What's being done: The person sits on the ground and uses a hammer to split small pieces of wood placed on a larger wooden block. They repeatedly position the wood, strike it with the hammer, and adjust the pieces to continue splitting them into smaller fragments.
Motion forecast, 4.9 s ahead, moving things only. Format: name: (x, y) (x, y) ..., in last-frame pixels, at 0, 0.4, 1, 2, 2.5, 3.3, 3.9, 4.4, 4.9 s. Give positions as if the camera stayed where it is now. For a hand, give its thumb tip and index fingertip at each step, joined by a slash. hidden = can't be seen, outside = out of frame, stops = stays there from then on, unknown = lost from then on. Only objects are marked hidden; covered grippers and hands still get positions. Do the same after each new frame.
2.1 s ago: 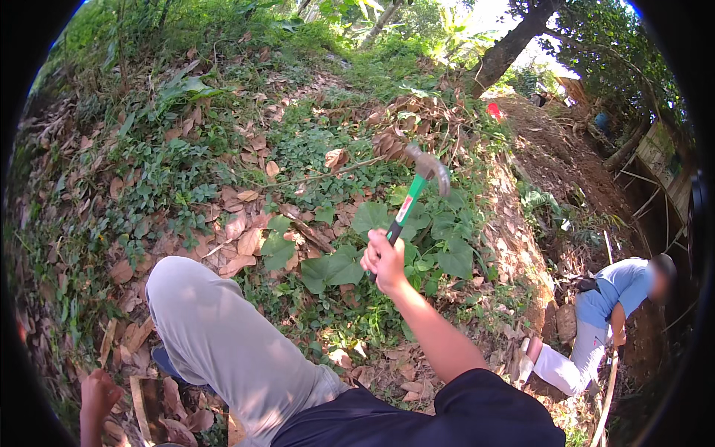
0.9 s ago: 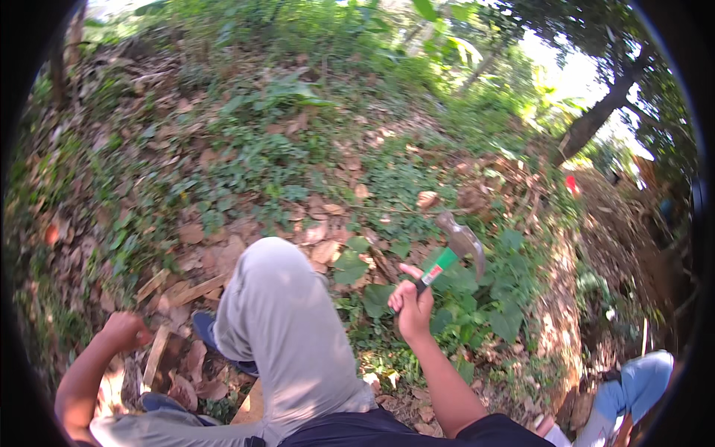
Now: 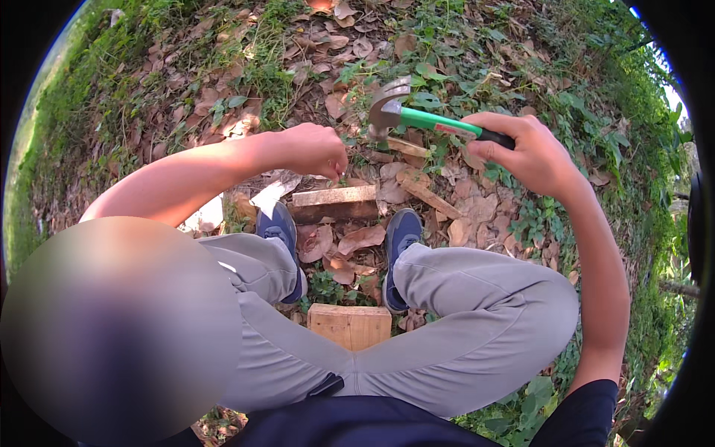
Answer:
claw hammer with green handle: (436, 123) (416, 194) (414, 210) (380, 220) (381, 209) (391, 182) (399, 187) (398, 185) (363, 187)
thin pale wooden strip: hidden hidden (351, 180) (344, 185) (337, 174) (340, 192) (338, 190) (336, 184) (347, 179)
left hand: (333, 180)/(333, 174) (344, 197)/(344, 195) (308, 182)/(305, 177) (319, 194)/(317, 174) (312, 185)/(311, 165) (319, 214)/(317, 194) (313, 207)/(312, 193) (321, 203)/(318, 185) (333, 213)/(332, 207)
right hand: (475, 147)/(469, 129) (437, 212)/(432, 200) (428, 206)/(425, 205) (397, 227)/(387, 218) (392, 216)/(386, 209) (403, 193)/(406, 192) (413, 198)/(414, 196) (409, 195)/(412, 196) (378, 195)/(384, 199)

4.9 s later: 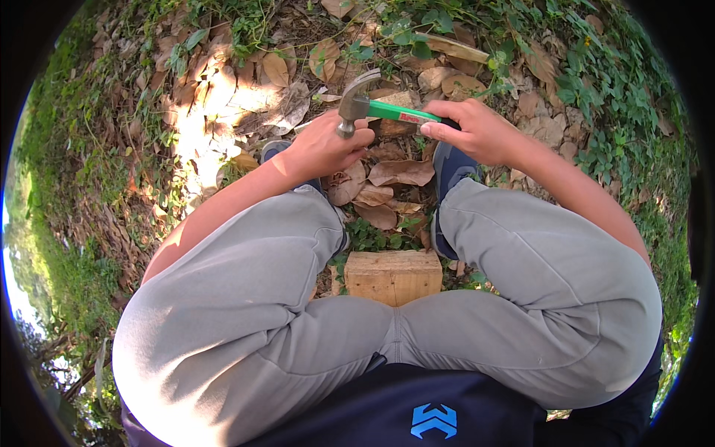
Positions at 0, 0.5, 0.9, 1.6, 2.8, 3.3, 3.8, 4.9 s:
claw hammer with green handle: (399, 113) (406, 99) (446, 82) (460, 95) (462, 103) (464, 99) (462, 98) (445, 117)
thin pale wooden strip: (366, 113) (366, 113) (366, 113) (366, 113) (373, 108) (349, 73) (336, 88) (336, 88)
left hand: (360, 148)/(357, 142) (360, 126)/(355, 121) (369, 99)/(367, 95) (391, 96)/(393, 91) (390, 109)/(389, 100) (357, 88)/(365, 82) (394, 106)/(399, 99) (387, 108)/(391, 99)
right hand: (424, 127)/(431, 127) (428, 119)/(434, 122) (462, 108)/(465, 104) (472, 122)/(473, 120) (477, 127)/(478, 117) (478, 123)/(479, 115) (477, 124)/(478, 116) (464, 135)/(464, 118)

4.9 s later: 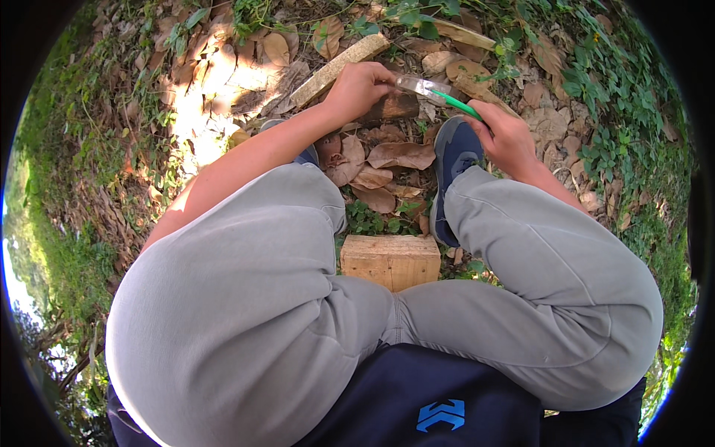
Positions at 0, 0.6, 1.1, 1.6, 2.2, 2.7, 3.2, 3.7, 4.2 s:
claw hammer with green handle: (449, 101) (449, 103) (450, 90) (463, 91) (462, 95) (464, 103) (452, 102) (456, 108) (444, 108)
left hand: (390, 90)/(394, 81) (394, 90)/(395, 80) (395, 93)/(399, 87) (402, 93)/(405, 84) (405, 93)/(407, 88) (400, 93)/(406, 88) (396, 92)/(401, 85) stops
right hand: (468, 119)/(469, 103) (469, 121)/(470, 105) (468, 115)/(470, 103) (477, 115)/(476, 105) (477, 118)/(478, 103) (483, 120)/(482, 104) (473, 121)/(472, 106) (468, 124)/(468, 108) (469, 125)/(466, 109)

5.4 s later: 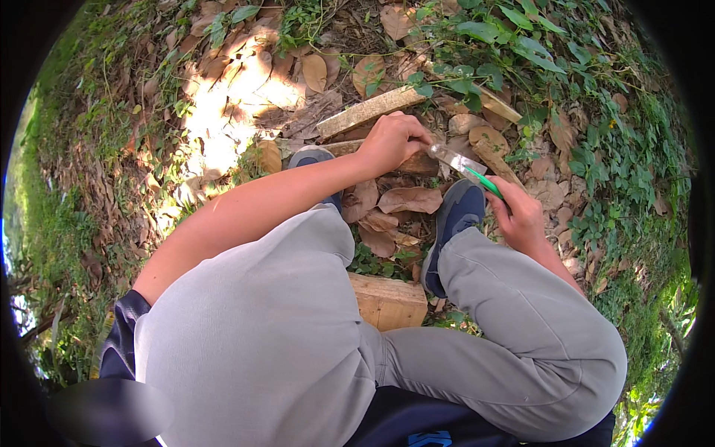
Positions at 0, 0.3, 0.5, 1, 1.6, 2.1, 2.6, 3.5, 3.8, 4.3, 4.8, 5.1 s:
claw hammer with green handle: (474, 174) (477, 171) (477, 171) (469, 169) (471, 170) (482, 166) (474, 166) (467, 169) (465, 174) (465, 172) (465, 166) (489, 163)

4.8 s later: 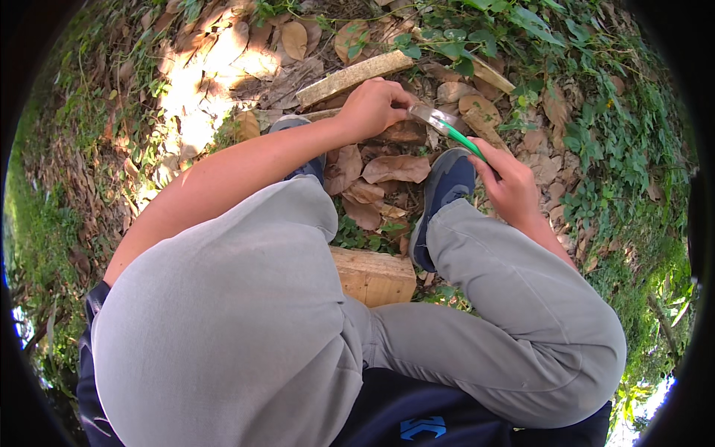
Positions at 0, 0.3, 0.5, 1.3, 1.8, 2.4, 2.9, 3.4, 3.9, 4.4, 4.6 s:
claw hammer with green handle: (455, 134) (479, 132) (499, 123) (494, 125) (498, 126) (503, 121) (489, 118) (473, 115) (477, 112) stops
thick dark wooden block: (388, 131) (388, 131) (376, 119) (372, 128) (372, 144) (356, 70) (363, 79) (365, 82) (365, 91) stops
left hand: (407, 116)/(412, 107) (404, 120)/(411, 96) (374, 130)/(379, 99) (369, 146)/(379, 108) (383, 159)/(395, 119) (372, 55)/(357, 46) (383, 64)/(367, 56) (390, 76)/(378, 64) (397, 87)/(385, 66) stops
right hand: (474, 163)/(475, 140) (485, 161)/(485, 150) (494, 158)/(494, 151) (495, 158)/(495, 151) (498, 158)/(497, 147) (502, 154)/(502, 142) (490, 153)/(488, 142) (487, 150)/(489, 135) (492, 149)/(494, 127) stops

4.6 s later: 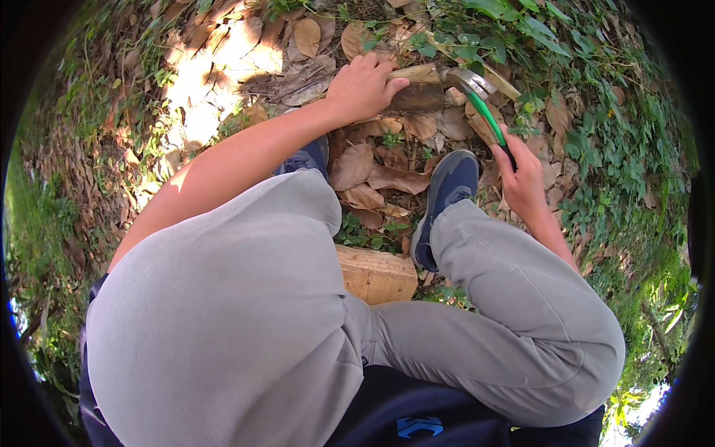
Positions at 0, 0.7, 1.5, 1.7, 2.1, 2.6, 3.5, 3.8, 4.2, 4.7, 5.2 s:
claw hammer with green handle: (485, 112) (487, 119) (492, 122) (491, 122) (493, 119) (487, 117) (475, 120) (462, 119) (475, 116) (483, 122) (494, 141)
left hand: (407, 83)/(396, 65) (409, 94)/(401, 79) (412, 95)/(400, 80) (410, 95)/(400, 78) (410, 95)/(399, 79) (411, 97)/(400, 79) (394, 91)/(391, 75) (391, 91)/(388, 75) (409, 98)/(400, 78) (408, 99)/(399, 78) (408, 113)/(402, 82)
right hand: (496, 148)/(498, 128) (496, 157)/(500, 136) (500, 153)/(502, 135) (498, 151)/(500, 132) (498, 152)/(501, 132) (495, 152)/(498, 132) (482, 149)/(486, 128) (477, 151)/(480, 130) (492, 150)/(495, 128) (493, 153)/(497, 132) (500, 171)/(505, 151)

